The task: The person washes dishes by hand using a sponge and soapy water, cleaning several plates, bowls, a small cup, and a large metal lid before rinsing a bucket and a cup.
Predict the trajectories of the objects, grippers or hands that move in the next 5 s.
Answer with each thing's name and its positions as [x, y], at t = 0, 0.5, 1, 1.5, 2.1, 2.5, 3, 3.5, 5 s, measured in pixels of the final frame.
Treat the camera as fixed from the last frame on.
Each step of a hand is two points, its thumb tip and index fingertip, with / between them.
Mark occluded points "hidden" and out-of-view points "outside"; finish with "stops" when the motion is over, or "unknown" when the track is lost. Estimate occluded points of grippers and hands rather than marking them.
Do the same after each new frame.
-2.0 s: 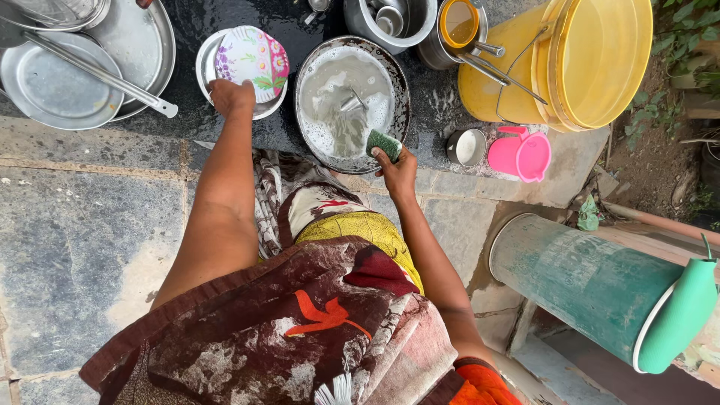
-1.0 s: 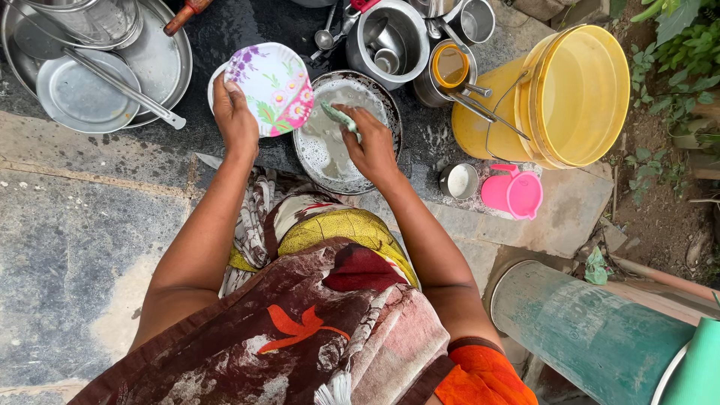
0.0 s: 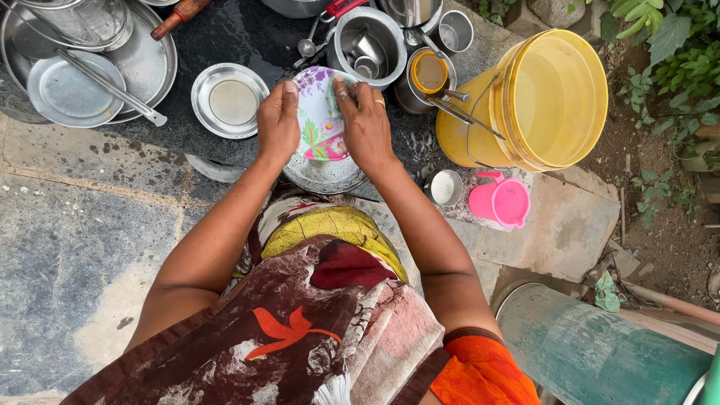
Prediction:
white floral plate: [323, 114] [321, 114] [328, 116] [342, 104] [347, 96] [344, 96] [343, 96] [342, 109] [343, 80]
green scrub sponge: [336, 99] [333, 88] [324, 110] [387, 112] [344, 107] [343, 112] [344, 107] hidden hidden
left hand: [291, 85]/[299, 95] [294, 81]/[307, 93] [300, 81]/[312, 100] [303, 89]/[317, 83] [331, 113]/[336, 91] [327, 116]/[330, 88] [328, 118]/[332, 93] [334, 131]/[339, 101] [308, 88]/[317, 71]
right hand: [349, 113]/[333, 81] [343, 116]/[327, 81] [331, 133]/[315, 99] [354, 123]/[362, 104] [349, 125]/[347, 98] [329, 133]/[339, 99] [339, 123]/[332, 100] [358, 113]/[346, 92] [316, 142]/[308, 120]

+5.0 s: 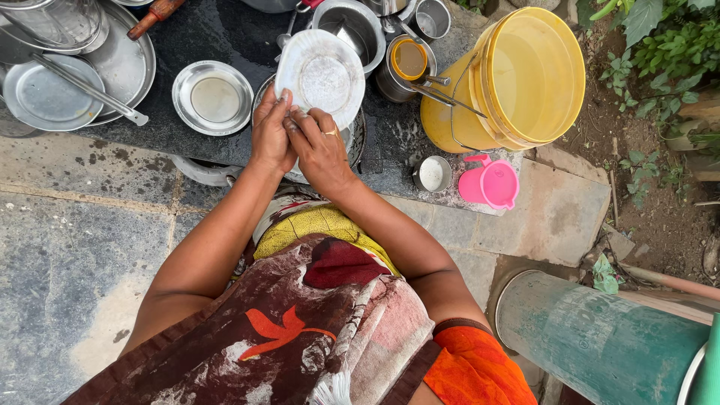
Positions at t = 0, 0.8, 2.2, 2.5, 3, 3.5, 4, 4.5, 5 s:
white floral plate: [321, 79] [317, 83] [308, 85] [302, 72] [317, 99] [319, 105] [318, 102] [311, 99] [310, 98]
green scrub sponge: hidden hidden [353, 108] [346, 103] [353, 78] [353, 81] [341, 105] [329, 121] [305, 123]
left hand: [286, 89]/[295, 72] [280, 87]/[294, 81] [278, 97]/[279, 82] [271, 92]/[272, 77] [291, 112]/[293, 101] [297, 119]/[299, 105] [293, 111]/[294, 97] stops
right hand: [299, 142]/[288, 120] [307, 134]/[295, 110] [356, 112]/[353, 93] [352, 118]/[344, 101] [357, 92]/[349, 72] [353, 92]/[348, 72] [342, 124]/[338, 104] [331, 131]/[324, 112] [313, 135]/[301, 116]

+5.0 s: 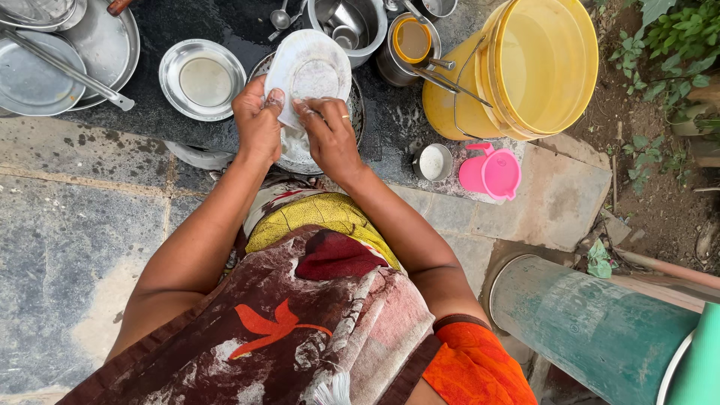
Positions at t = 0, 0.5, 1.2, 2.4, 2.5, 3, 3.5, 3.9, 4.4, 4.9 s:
white floral plate: [308, 78] [310, 122] hidden hidden hidden hidden hidden hidden hidden hidden
green scrub sponge: [302, 107] [347, 103] [370, 134] [403, 142] [396, 144] [406, 152] stops
shallow steel dish: [202, 80] [202, 80] [203, 83] [191, 72] [189, 64] [198, 58] [212, 74] stops
left hand: [284, 90]/[286, 73] [286, 132]/[303, 122] [191, 105]/[169, 97] [180, 105]/[172, 101] [176, 97]/[169, 92] [186, 91]/[183, 85] [220, 120]/[217, 121] [221, 121]/[218, 121] [222, 125]/[221, 122] [222, 124]/[224, 123]
right hand: [310, 117]/[298, 97] [350, 109]/[348, 94] [376, 140]/[375, 129] [406, 143]/[408, 134] [403, 143]/[407, 131] [331, 147]/[323, 146] [289, 120]/[278, 119] [320, 132]/[310, 135] [337, 128]/[335, 131] [292, 131]/[277, 122]

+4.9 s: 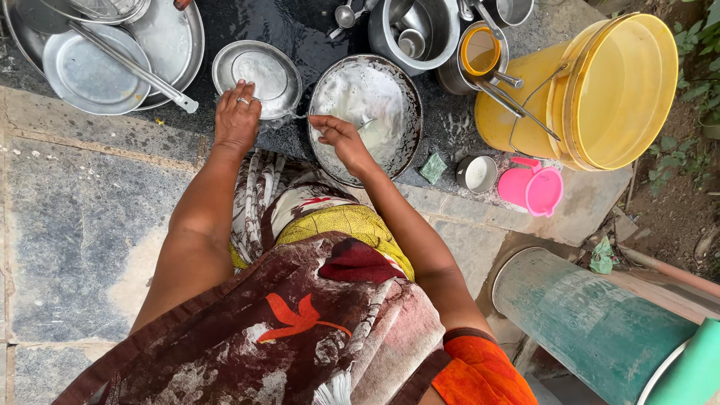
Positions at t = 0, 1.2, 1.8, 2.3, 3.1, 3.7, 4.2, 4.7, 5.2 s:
shallow steel dish: [258, 80] [277, 39] stops
small steel bucket: [99, 9] [133, 5] [152, 8] [321, 45] [319, 102] [285, 111] [257, 118] stops
small steel cup: [367, 121] [367, 121] [367, 121] [367, 121] [367, 121] [376, 130] [300, 135] [348, 125] [320, 143]
left hand: [251, 109]/[253, 109] outside/[126, 2] [165, 39]/[157, 48] outside [281, 133]/[283, 140] [281, 106]/[279, 93] [267, 97]/[276, 97] [263, 147]/[278, 128] [263, 81]/[270, 80]
right hand: [325, 131]/[311, 119] [383, 153]/[377, 146] [387, 152]/[381, 145] [393, 152]/[386, 144] [383, 120]/[378, 119] [375, 138]/[376, 132] [310, 109]/[309, 110] [345, 135]/[352, 127] [318, 129]/[328, 125]

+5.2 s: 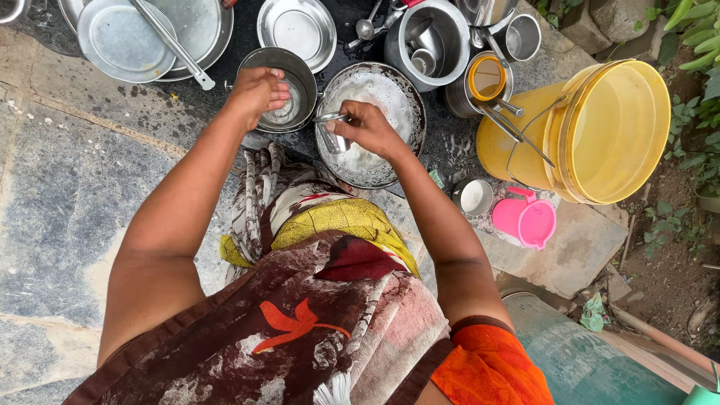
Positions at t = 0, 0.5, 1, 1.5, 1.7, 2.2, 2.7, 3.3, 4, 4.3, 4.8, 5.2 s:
small steel bucket: [276, 90] [275, 87] [276, 92] [270, 95] [272, 94] [254, 78] [263, 20] [285, 25] [284, 13] [298, 11] stops
small steel cup: [333, 133] [366, 131] [357, 116] [294, 114] [339, 121] [367, 130] [362, 110] stops
flat round-headed steel ladle: [158, 27] [158, 27] [158, 27] [158, 27] [158, 27] [158, 27] [158, 27] [158, 27] [158, 27] [158, 27] [176, 33] [187, 33]
large round steel tray: [169, 11] [169, 11] [169, 11] [169, 11] [169, 11] [169, 11] [169, 11] [169, 11] [169, 11] [143, 11] [159, 26] [184, 17]
flat aluminium lid: [128, 38] [128, 38] [128, 38] [128, 38] [128, 38] [128, 38] [128, 38] [128, 38] [128, 38] [103, 36] [163, 68] [193, 68]
left hand: [281, 75]/[288, 75] [319, 113]/[302, 120] [319, 107]/[312, 92] [287, 87]/[292, 85] [279, 134]/[275, 123] [239, 129]/[250, 126] [257, 81]/[270, 69] [270, 81]/[281, 73] [257, 57]/[260, 24] [208, 82]/[191, 41] [239, 108]/[242, 72] [226, 78]/[186, 48]
right hand: [329, 125]/[340, 123] [360, 122]/[370, 127] [354, 136]/[364, 130] [293, 127]/[302, 100] [333, 133]/[339, 104] [362, 152]/[374, 117] [366, 150]/[376, 123] [367, 152]/[374, 132] [369, 158]/[375, 141] stops

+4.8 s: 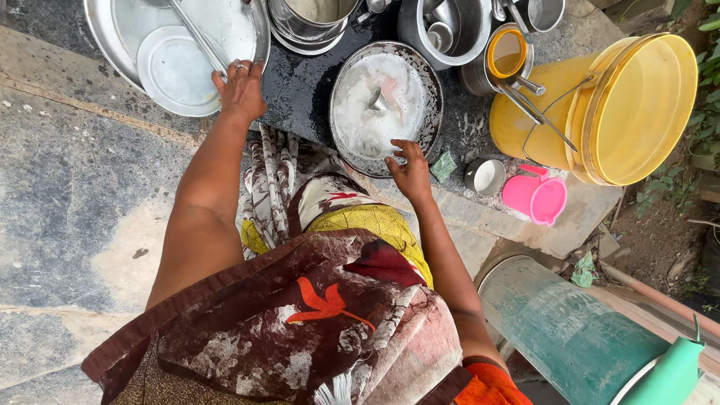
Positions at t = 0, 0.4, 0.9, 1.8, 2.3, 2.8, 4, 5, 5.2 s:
green scrub sponge: [443, 166] [443, 166] [443, 166] [459, 165] [421, 159] [435, 161] [443, 136] [491, 120] [475, 105]
flat round-headed steel ladle: [200, 38] [211, 37] [241, 43] [343, 109] [405, 122] [510, 161] [520, 221] [580, 221] [588, 210]
large round steel tray: [177, 25] [206, 17] stops
flat aluminium lid: [182, 71] [217, 76] stops
left hand: [257, 104]/[258, 65] [242, 72]/[199, 42] [237, 92]/[225, 86] [279, 129]/[278, 124] [321, 123]/[314, 140] [391, 146]/[395, 149] [436, 168]/[419, 166] [463, 160]/[448, 159] [468, 159]/[456, 159]
right hand: [388, 159]/[393, 142] [391, 160]/[396, 143] [390, 147]/[389, 137] [456, 162]/[458, 153] [438, 177]/[448, 159] [459, 169]/[464, 160] [476, 167]/[484, 143] [550, 143]/[542, 128] [541, 137]/[530, 118]

